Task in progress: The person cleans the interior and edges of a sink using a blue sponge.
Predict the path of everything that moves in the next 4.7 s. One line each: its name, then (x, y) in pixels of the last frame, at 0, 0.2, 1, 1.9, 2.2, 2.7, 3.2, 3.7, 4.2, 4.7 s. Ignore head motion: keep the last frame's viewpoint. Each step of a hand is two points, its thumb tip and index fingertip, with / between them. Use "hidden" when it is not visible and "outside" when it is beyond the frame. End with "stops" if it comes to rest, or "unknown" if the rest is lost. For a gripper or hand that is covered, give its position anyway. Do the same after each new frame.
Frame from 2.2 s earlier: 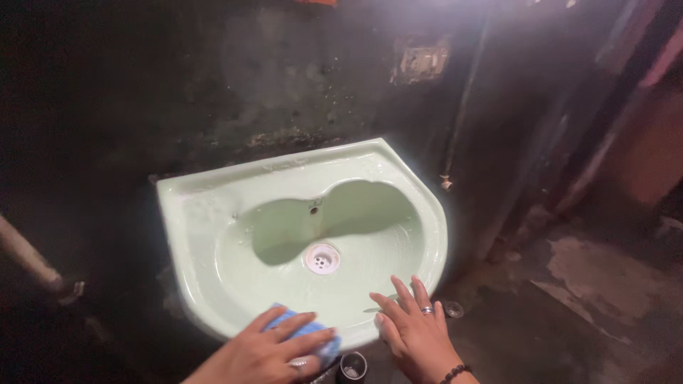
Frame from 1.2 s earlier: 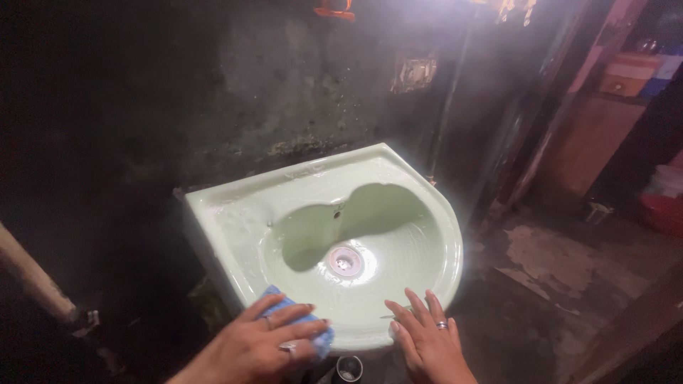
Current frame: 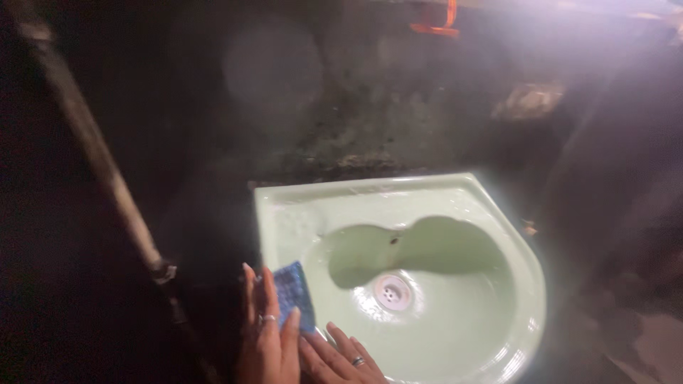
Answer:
blue sponge: (288, 301) (288, 282) (287, 282) (281, 262) (285, 250) (279, 251) (284, 261) (277, 253) (286, 320) (286, 304)
left hand: (293, 311)/(264, 269) (290, 295)/(266, 255) (288, 297)/(269, 256) (300, 285)/(255, 242) (300, 276)/(267, 229) (281, 272)/(267, 234) (281, 273)/(269, 236) (276, 267)/(262, 235) (290, 340)/(265, 298) (289, 321)/(268, 279)
right hand: (316, 373)/(308, 346) (315, 374)/(298, 345) (300, 375)/(295, 348) (285, 343)/(283, 312) (290, 345)/(289, 304) (285, 349)/(290, 306) (292, 369)/(295, 328) outside/(312, 370) outside/(326, 383) outside/(337, 383)

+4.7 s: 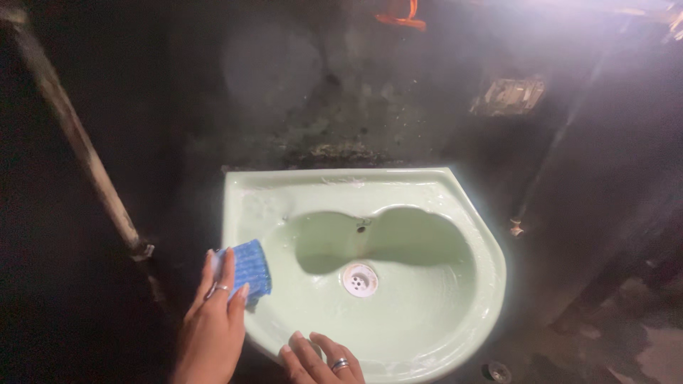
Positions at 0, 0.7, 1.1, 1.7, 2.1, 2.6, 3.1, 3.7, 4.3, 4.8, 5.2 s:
blue sponge: (243, 272) (243, 262) (244, 203) (240, 257) (240, 286) (280, 352) (383, 365) (416, 361) (420, 352) (395, 354) (411, 349)
left hand: (244, 287)/(228, 248) (243, 275)/(237, 233) (245, 214)/(234, 182) (238, 273)/(232, 234) (246, 310)/(231, 268) (299, 379)/(296, 339) outside/(401, 351) outside/(394, 346) (323, 360)/(334, 348) (338, 361)/(349, 350) (353, 371)/(357, 353)
right hand: (294, 363)/(289, 348) (292, 354)/(284, 334) (286, 362)/(281, 333) (295, 366)/(287, 336) (314, 380)/(309, 351) outside/(356, 371) outside/(429, 364) outside/(419, 361) (406, 380)/(405, 362) (386, 374)/(387, 364) (397, 371)/(398, 356)

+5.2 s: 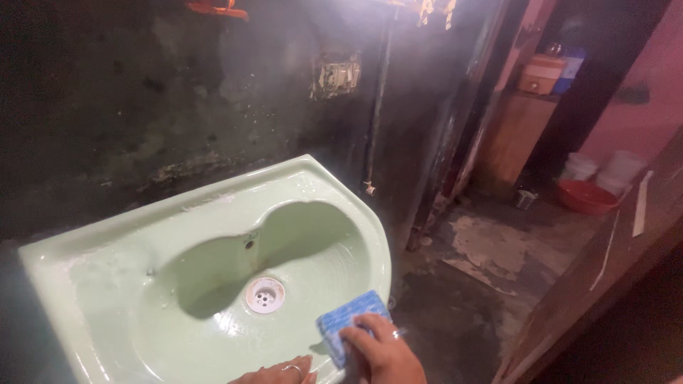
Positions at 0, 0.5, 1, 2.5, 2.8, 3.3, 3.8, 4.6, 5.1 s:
blue sponge: (354, 325) (363, 295) (372, 271) (384, 240) (382, 236) (372, 225) (352, 208) (299, 195) (313, 186)
left hand: (305, 380)/(300, 362) (319, 365)/(312, 348) (332, 348)/(320, 333) (340, 325)/(330, 304) (279, 285)/(271, 247) (225, 272)/(217, 228) (208, 288)/(212, 230) (235, 251)/(231, 218) (255, 256)/(247, 212)
right hand: (352, 351)/(347, 338) (362, 319)/(353, 307) (380, 295)/(368, 281) (385, 258)/(377, 246) (383, 252)/(376, 241) (372, 243)/(368, 226) (344, 226)/(343, 206) (295, 212)/(297, 190) (306, 204)/(302, 187)

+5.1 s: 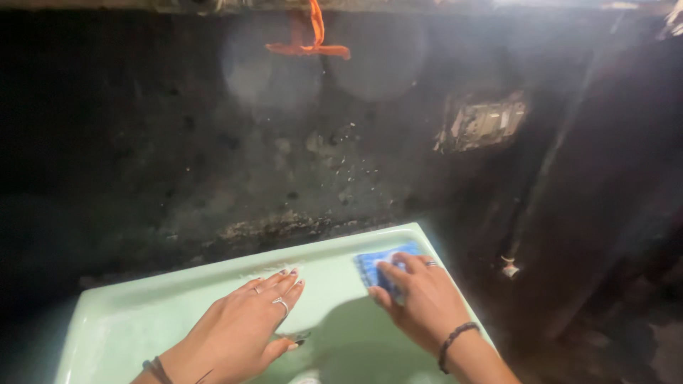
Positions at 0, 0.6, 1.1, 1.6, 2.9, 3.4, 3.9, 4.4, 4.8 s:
blue sponge: (390, 270) (348, 278) (326, 270) (304, 268) (358, 229) (294, 239) (224, 264) (243, 281) (363, 272)
left hand: (288, 346)/(298, 283) (273, 341)/(281, 285) (231, 316)/(256, 286) (249, 333)/(259, 264) (241, 333)/(225, 250) (231, 332)/(224, 249) (182, 313)/(189, 255) (183, 350)/(198, 288) (219, 355)/(227, 290)
right hand: (372, 295)/(377, 266) (347, 299)/(347, 272) (303, 294)/(308, 264) (288, 282)/(297, 253) (350, 247)/(348, 228) (280, 264)/(278, 244) (194, 295)/(194, 257) (226, 315)/(216, 286) (350, 296)/(348, 271)

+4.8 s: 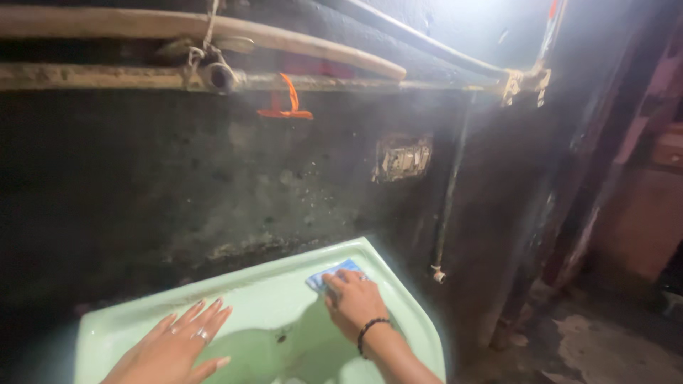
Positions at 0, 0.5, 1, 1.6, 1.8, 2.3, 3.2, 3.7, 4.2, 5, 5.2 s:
blue sponge: (336, 278) (362, 277) (347, 279) (324, 286) (285, 299) (185, 330) (279, 321) (291, 316) (283, 315) (278, 344) (275, 338)
left hand: (224, 363)/(224, 310) outside/(231, 324) outside/(190, 343) outside/(161, 359) outside/(153, 361) outside/(133, 355) outside/(153, 351) outside/(154, 345) outside/(173, 338) (174, 383)/(186, 330) (176, 380)/(194, 328)
right hand: (328, 299)/(324, 279) (364, 293)/(349, 282) (351, 290)/(336, 283) (335, 296)/(312, 289) (296, 313)/(271, 304) (186, 365)/(154, 358) (293, 336)/(265, 343) (305, 333)/(282, 340) (296, 332)/(275, 338) (256, 382)/(249, 364) (255, 382)/(248, 364)

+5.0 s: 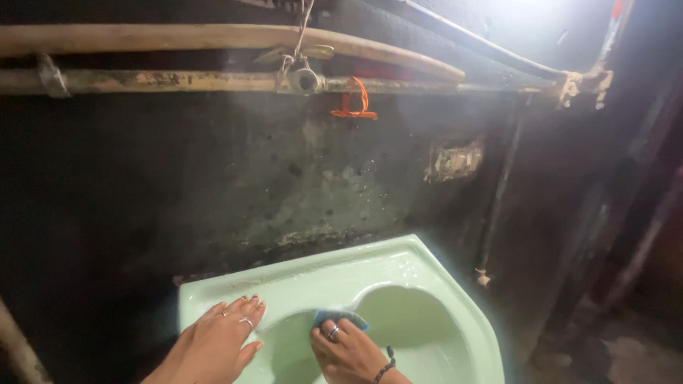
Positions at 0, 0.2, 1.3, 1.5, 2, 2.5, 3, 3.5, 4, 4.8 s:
blue sponge: (340, 323) (338, 318) (331, 351) (330, 352) outside (333, 382) (372, 362) (353, 359) outside (354, 366)
left hand: (254, 347)/(262, 303) (256, 344)/(269, 302) (269, 330)/(286, 296) (269, 329)/(286, 296) (272, 328)/(289, 293) (276, 335)/(289, 293) (285, 336)/(296, 292) (288, 335)/(297, 295) (284, 336)/(293, 301) (292, 345)/(287, 303)
right hand: (322, 355)/(316, 338) (321, 354)/(315, 338) (320, 373)/(312, 367) (322, 374)/(312, 365) outside outside (372, 383)/(361, 380) (355, 378)/(341, 369) outside (340, 383)/(334, 382)

